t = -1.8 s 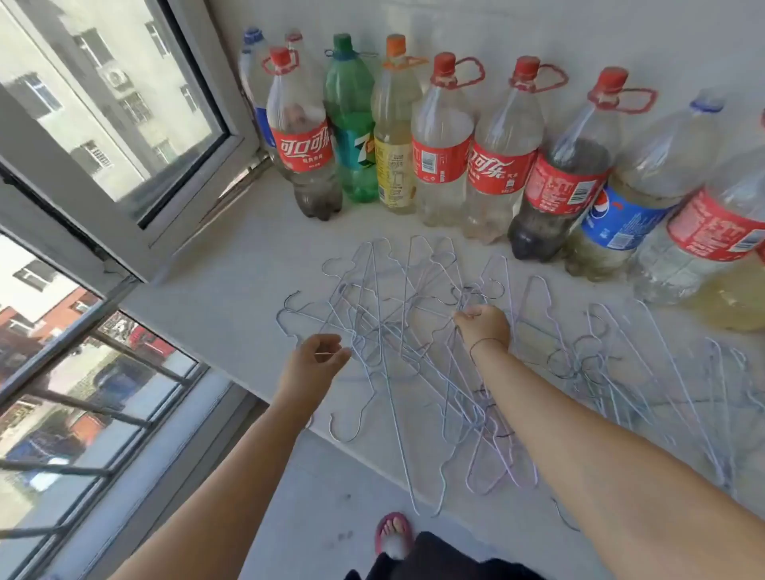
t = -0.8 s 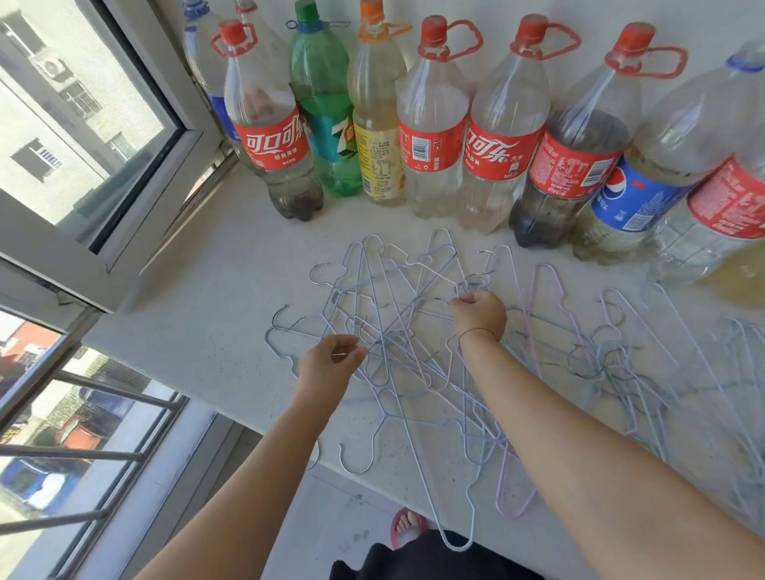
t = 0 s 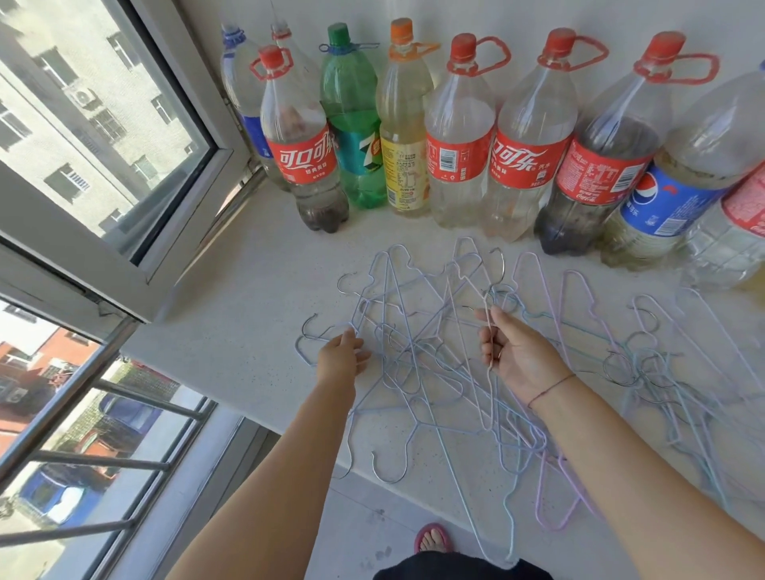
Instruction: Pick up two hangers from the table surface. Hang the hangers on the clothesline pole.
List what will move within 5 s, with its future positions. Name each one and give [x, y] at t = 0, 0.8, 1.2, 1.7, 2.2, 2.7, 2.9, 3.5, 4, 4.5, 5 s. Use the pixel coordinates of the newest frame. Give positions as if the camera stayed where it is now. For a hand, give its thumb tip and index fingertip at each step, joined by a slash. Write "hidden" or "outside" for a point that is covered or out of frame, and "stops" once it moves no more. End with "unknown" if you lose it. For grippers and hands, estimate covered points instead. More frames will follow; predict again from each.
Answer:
white wire hanger: [480, 337] [486, 337] [482, 367] outside hidden hidden hidden hidden hidden hidden hidden
white wire hanger: [365, 335] [382, 327] [375, 403] outside hidden hidden hidden hidden hidden hidden hidden
left hand: [349, 329]/[362, 339] [383, 308]/[389, 300] [358, 385]/[366, 369] outside unknown
right hand: [491, 307]/[474, 312] [481, 318]/[468, 306] [467, 342]/[448, 330] outside unknown

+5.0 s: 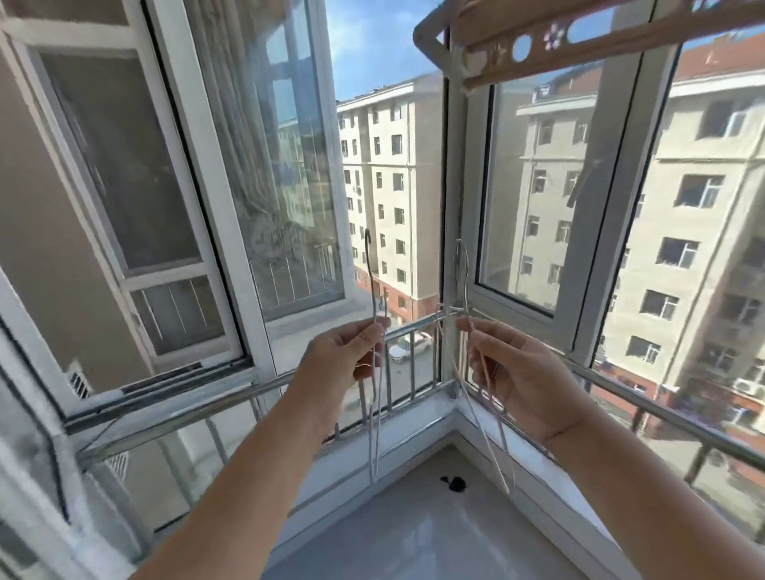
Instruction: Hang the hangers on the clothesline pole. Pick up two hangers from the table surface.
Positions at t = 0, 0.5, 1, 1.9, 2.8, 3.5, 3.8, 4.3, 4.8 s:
white wire hanger: [476, 377] [481, 228] [504, 180] [519, 179] [508, 178] hidden hidden hidden hidden
white wire hanger: [377, 380] [398, 229] [446, 192] [459, 191] [452, 182] hidden hidden hidden hidden
left hand: [381, 329]/[393, 323] [405, 186]/[419, 188] [449, 146]/[463, 145] [464, 143]/[474, 149] [488, 338]/[501, 338] outside unknown
right hand: [469, 339]/[450, 326] [474, 180]/[466, 173] [492, 127]/[488, 120] [507, 135]/[504, 145] [563, 336]/[579, 329] unknown

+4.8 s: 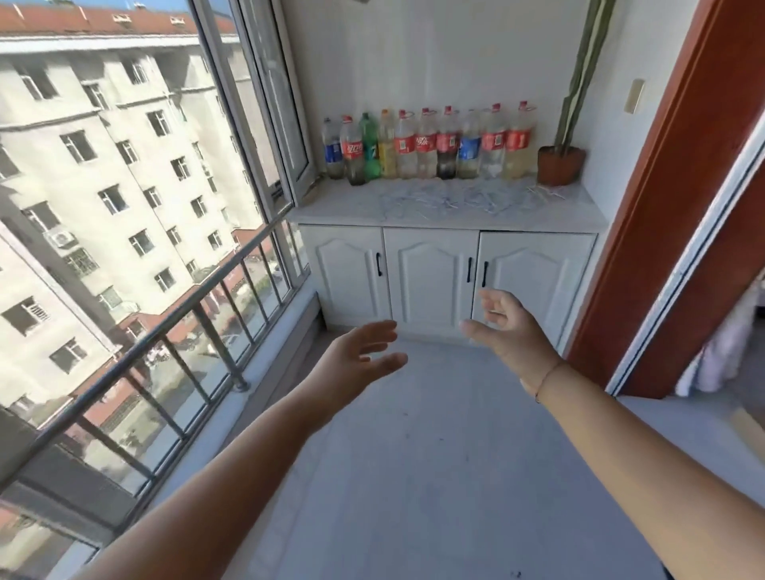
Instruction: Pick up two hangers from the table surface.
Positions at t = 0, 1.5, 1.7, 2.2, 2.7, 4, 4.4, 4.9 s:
pale lavender wire hanger: hidden hidden hidden hidden [399, 188] [407, 183] [408, 182] [410, 172]
pink wire hanger: hidden hidden hidden hidden [437, 187] [439, 192] [437, 189] [430, 160]
left hand: [407, 355]/[400, 321] [436, 173]/[430, 167] [434, 168]/[428, 164] [421, 186]/[414, 188] [409, 195]/[405, 198] [405, 178]/[409, 177] [405, 178]/[408, 176] [404, 166]/[407, 163]
right hand: [461, 320]/[476, 289] [469, 168]/[471, 160] [465, 163]/[466, 160] [450, 176]/[450, 176] [420, 199]/[420, 200] [434, 194]/[435, 197] [433, 192]/[432, 194] [427, 157]/[424, 158]

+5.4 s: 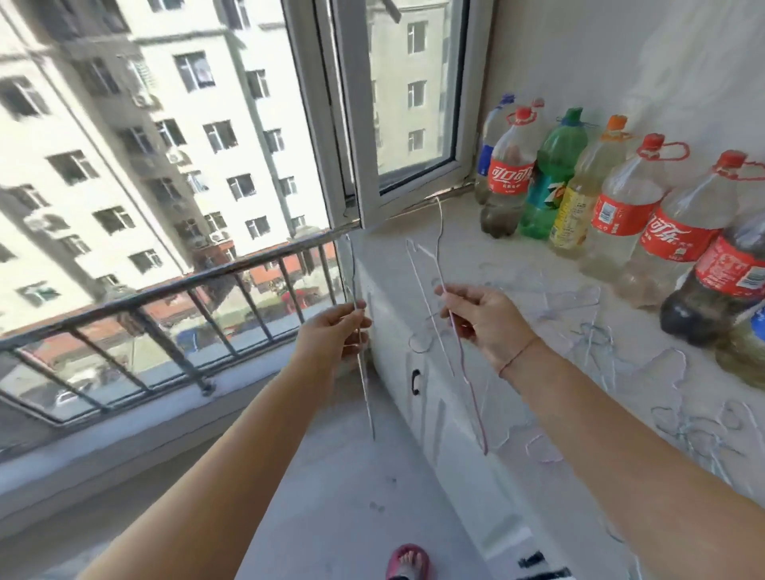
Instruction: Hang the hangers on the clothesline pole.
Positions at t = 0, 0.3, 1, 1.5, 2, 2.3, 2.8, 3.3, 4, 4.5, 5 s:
pale lavender wire hanger: [362, 347] [207, 456] hidden hidden hidden hidden hidden hidden hidden hidden hidden
pink wire hanger: [454, 341] [310, 427] hidden hidden hidden hidden hidden hidden hidden hidden hidden
left hand: [361, 313]/[368, 305] [186, 415]/[195, 401] unknown
right hand: [442, 294]/[433, 290] [282, 373]/[272, 369] unknown

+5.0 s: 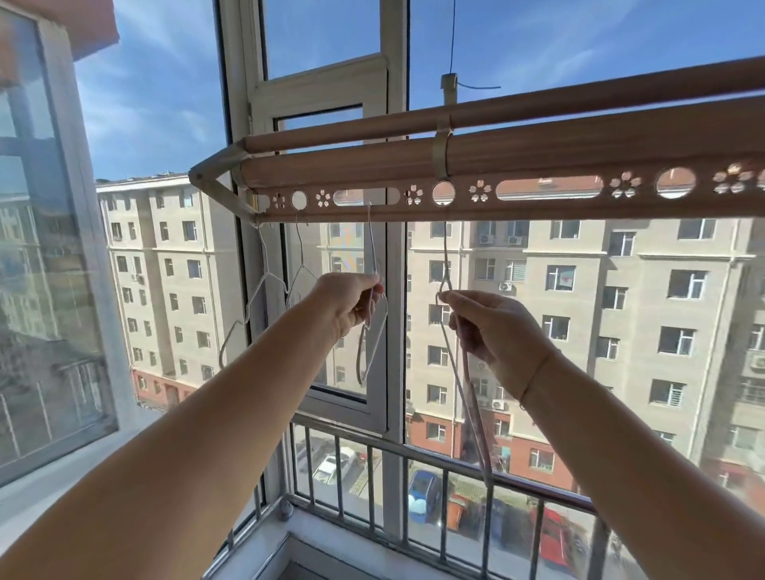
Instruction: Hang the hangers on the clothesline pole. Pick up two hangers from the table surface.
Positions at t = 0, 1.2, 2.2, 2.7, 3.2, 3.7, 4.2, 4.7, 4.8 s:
pink wire hanger: [466, 377] [442, 362] hidden hidden hidden hidden hidden hidden hidden
left hand: [375, 280]/[384, 287] outside/[640, 576] unknown
right hand: [447, 296]/[436, 295] outside/[740, 521] unknown

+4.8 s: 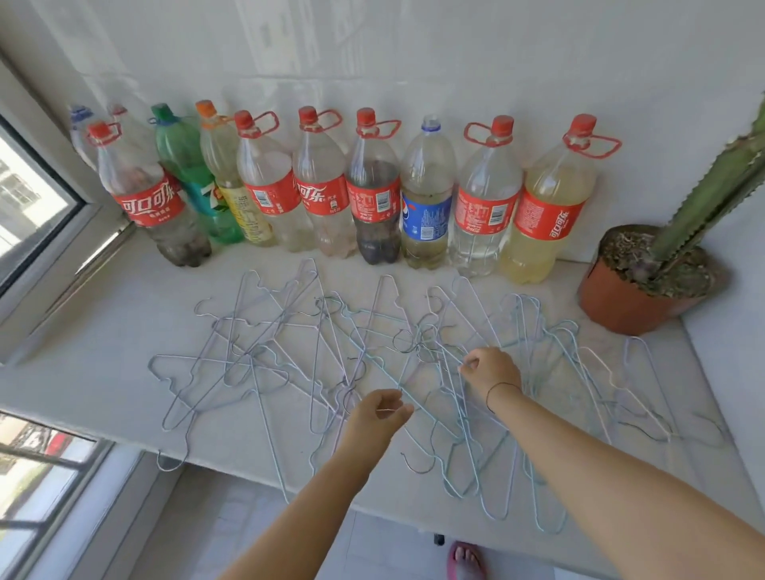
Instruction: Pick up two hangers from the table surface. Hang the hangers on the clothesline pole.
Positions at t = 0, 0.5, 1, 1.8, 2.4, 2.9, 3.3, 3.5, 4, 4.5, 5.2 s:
pale blue wire hanger: [484, 353] [488, 343] [544, 342] [523, 335] [490, 358] [373, 364] [202, 498] outside hidden hidden hidden
pale wire hanger: hidden [437, 366] [465, 372] [446, 372] [412, 392] [293, 418] outside outside hidden hidden hidden
left hand: [411, 402]/[403, 393] [430, 371]/[427, 368] [481, 372]/[487, 373] [480, 360]/[482, 354] [420, 397]/[428, 387] [301, 415]/[309, 397] outside outside unknown
right hand: [462, 363]/[464, 364] [476, 341]/[477, 344] [544, 340]/[544, 344] [525, 322]/[524, 324] [491, 352]/[489, 356] [372, 361]/[369, 365] [193, 497]/[190, 503] outside unknown

